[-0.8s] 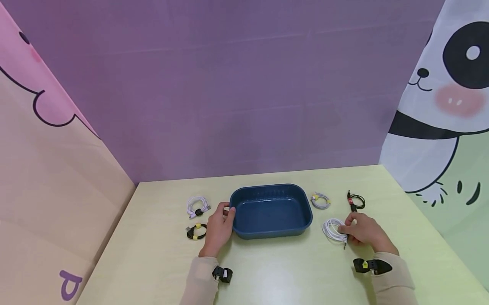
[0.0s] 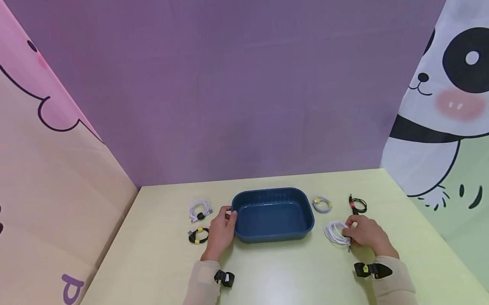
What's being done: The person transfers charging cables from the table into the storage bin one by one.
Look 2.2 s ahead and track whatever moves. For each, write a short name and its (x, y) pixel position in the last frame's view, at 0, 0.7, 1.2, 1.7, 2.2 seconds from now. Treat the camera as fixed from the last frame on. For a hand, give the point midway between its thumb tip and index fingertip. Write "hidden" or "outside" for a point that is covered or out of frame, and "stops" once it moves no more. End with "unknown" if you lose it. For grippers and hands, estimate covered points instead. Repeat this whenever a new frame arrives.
large white coiled cable with black tie: (337, 233) (336, 232) (335, 229) (334, 226) (333, 222)
right hand: (335, 229) (334, 227) (333, 224) (332, 221) (331, 218)

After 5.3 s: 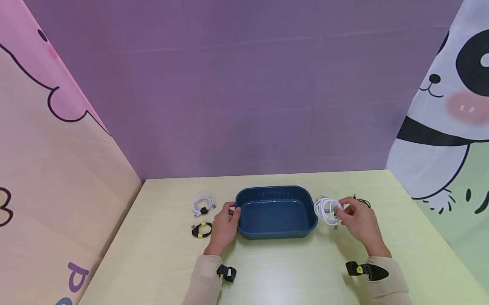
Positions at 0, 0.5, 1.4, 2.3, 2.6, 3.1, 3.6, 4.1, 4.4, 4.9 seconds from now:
large white coiled cable with black tie: (329, 211) (329, 210) (325, 207) (316, 207) (314, 206) (311, 206) (308, 206) (305, 206) stops
right hand: (326, 206) (327, 204) (323, 201) (316, 199) (313, 199) (310, 198) (307, 199) (304, 199) stops

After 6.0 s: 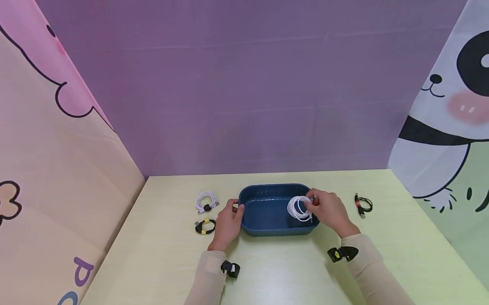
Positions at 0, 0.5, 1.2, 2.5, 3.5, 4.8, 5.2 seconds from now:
large white coiled cable with black tie: (300, 208) (299, 212) (298, 214) (297, 216) stops

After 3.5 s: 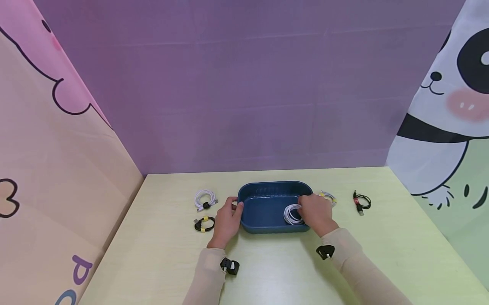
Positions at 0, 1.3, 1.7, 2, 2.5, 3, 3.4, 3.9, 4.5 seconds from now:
right hand: (293, 208) (293, 207) (292, 206) (292, 204) (299, 196) (316, 192) (322, 196) (326, 199) (325, 201)

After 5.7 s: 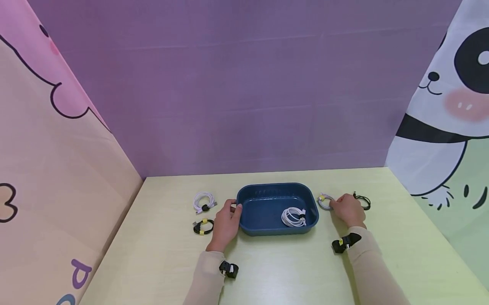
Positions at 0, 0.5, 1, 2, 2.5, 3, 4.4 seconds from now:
small pale gray coiled cable with yellow tie: (325, 202) (326, 203) (328, 202) (328, 202) (329, 201) (328, 201) (325, 191)
right hand: (326, 204) (327, 207) (325, 207) (327, 206) (328, 205) (327, 204) (324, 192)

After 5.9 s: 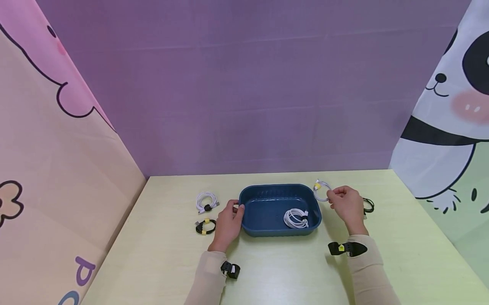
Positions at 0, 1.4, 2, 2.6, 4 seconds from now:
small pale gray coiled cable with yellow tie: (322, 191) (315, 192) (310, 193) (308, 195) (303, 194)
right hand: (321, 192) (314, 192) (310, 193) (308, 193) (304, 192)

